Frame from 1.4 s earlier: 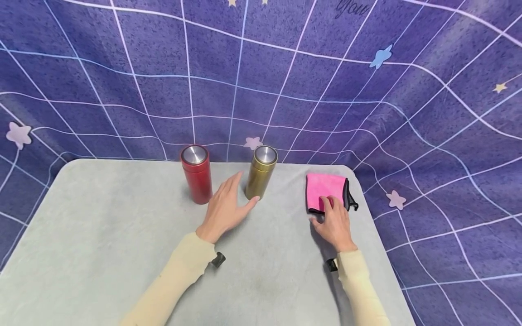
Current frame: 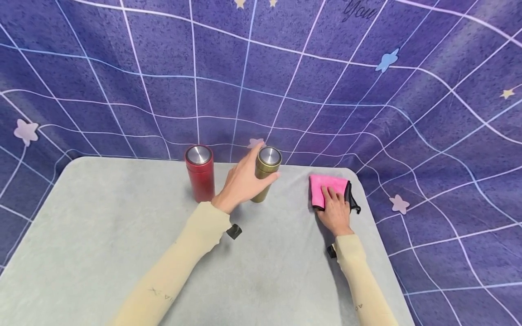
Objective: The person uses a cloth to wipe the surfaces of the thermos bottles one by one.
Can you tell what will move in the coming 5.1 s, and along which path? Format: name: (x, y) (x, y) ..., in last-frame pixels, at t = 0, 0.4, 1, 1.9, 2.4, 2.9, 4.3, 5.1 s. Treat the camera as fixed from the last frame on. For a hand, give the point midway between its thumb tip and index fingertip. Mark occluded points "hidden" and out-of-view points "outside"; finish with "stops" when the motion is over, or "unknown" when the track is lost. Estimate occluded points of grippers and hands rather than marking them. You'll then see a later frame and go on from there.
gold thermos bottle: (265, 175) (265, 175) (263, 176) (268, 181) (270, 183) (272, 182) (271, 180) (270, 177)
pink cloth with black trim: (330, 192) (330, 190) (329, 188) (309, 188) (298, 185) (291, 183) (290, 187) (291, 192)
right hand: (314, 197) (316, 195) (321, 191) (307, 185) (292, 179) (284, 183) (285, 190) (285, 191)

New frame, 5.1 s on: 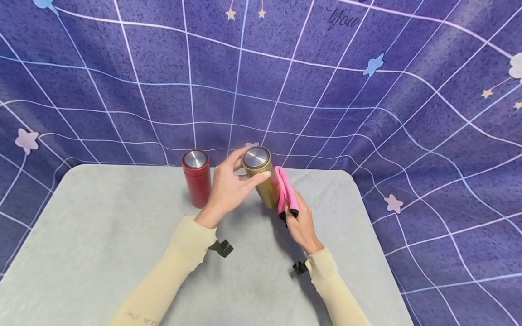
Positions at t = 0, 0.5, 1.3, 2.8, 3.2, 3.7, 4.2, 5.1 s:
gold thermos bottle: (264, 178) (263, 180) (266, 187) (265, 204) (264, 206) (260, 205) (262, 205) (263, 188)
pink cloth with black trim: (285, 193) (286, 196) (287, 195) (283, 193) (281, 196) (274, 200) (272, 201) (273, 219)
right hand: (280, 193) (277, 189) (278, 184) (277, 199) (275, 203) (262, 209) (258, 211) (256, 232)

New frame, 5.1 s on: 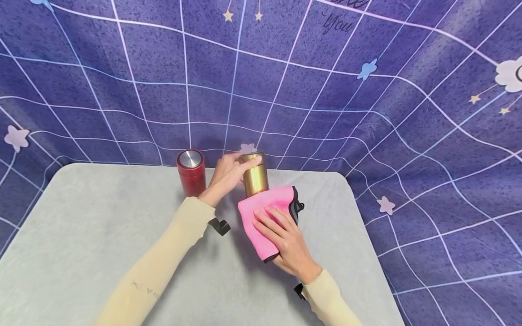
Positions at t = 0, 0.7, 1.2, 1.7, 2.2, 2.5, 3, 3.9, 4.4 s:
pink cloth with black trim: (268, 219) (269, 231) (270, 236) (278, 231) (283, 218) (288, 203) (286, 179) (283, 173) (280, 176)
left hand: (250, 156) (250, 147) (247, 143) (243, 142) (253, 151) (257, 157) (261, 168) (262, 172) (263, 174)
right hand: (251, 232) (252, 248) (254, 252) (270, 238) (280, 212) (286, 196) (282, 172) (274, 166) (269, 168)

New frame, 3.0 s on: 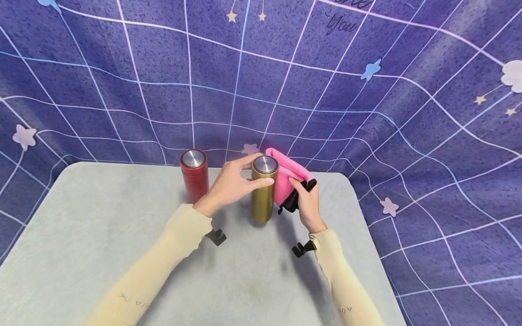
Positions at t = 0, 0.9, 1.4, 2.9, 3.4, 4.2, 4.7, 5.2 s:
gold thermos bottle: (263, 190) (263, 193) (263, 193) (267, 189) (265, 186) (261, 191) (258, 202) (257, 211)
pink cloth with black trim: (289, 179) (285, 173) (283, 176) (277, 200) (272, 210) (286, 209) (288, 204) (281, 204)
left hand: (263, 168) (265, 172) (266, 174) (260, 162) (258, 159) (256, 162) (255, 170) (254, 179)
right hand: (284, 172) (277, 166) (272, 168) (271, 196) (270, 203) (281, 197) (285, 200) (280, 207)

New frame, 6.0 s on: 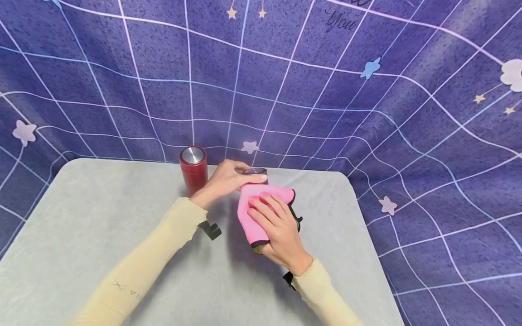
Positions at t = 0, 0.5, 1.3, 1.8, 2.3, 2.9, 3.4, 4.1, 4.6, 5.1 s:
gold thermos bottle: (257, 211) (256, 171) (253, 174) (252, 181) (252, 195) (253, 200) (255, 202) (256, 199) (255, 193) (255, 190)
pink cloth with black trim: (264, 213) (258, 206) (257, 206) (256, 214) (255, 227) (256, 235) (259, 246) (258, 247) (256, 234) (285, 227)
left hand: (253, 175) (252, 175) (251, 177) (251, 179) (249, 175) (245, 173) (248, 168) (250, 162) (251, 170) (253, 168)
right hand: (246, 219) (237, 217) (227, 222) (228, 230) (229, 243) (232, 255) (236, 267) (237, 264) (253, 237) (284, 215)

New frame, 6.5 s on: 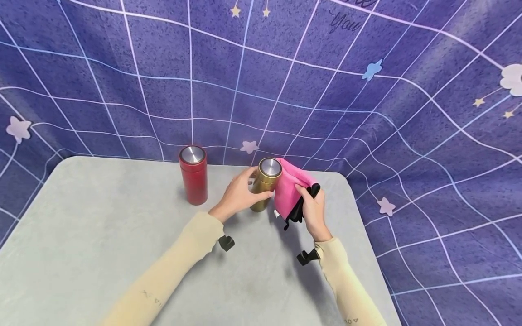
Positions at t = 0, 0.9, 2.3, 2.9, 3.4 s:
pink cloth with black trim: (293, 190) (283, 170) (274, 180) (272, 178) (271, 174)
left hand: (262, 181) (261, 184) (257, 186) (253, 188) (249, 188)
right hand: (291, 180) (281, 170) (269, 193) (260, 196) (256, 191)

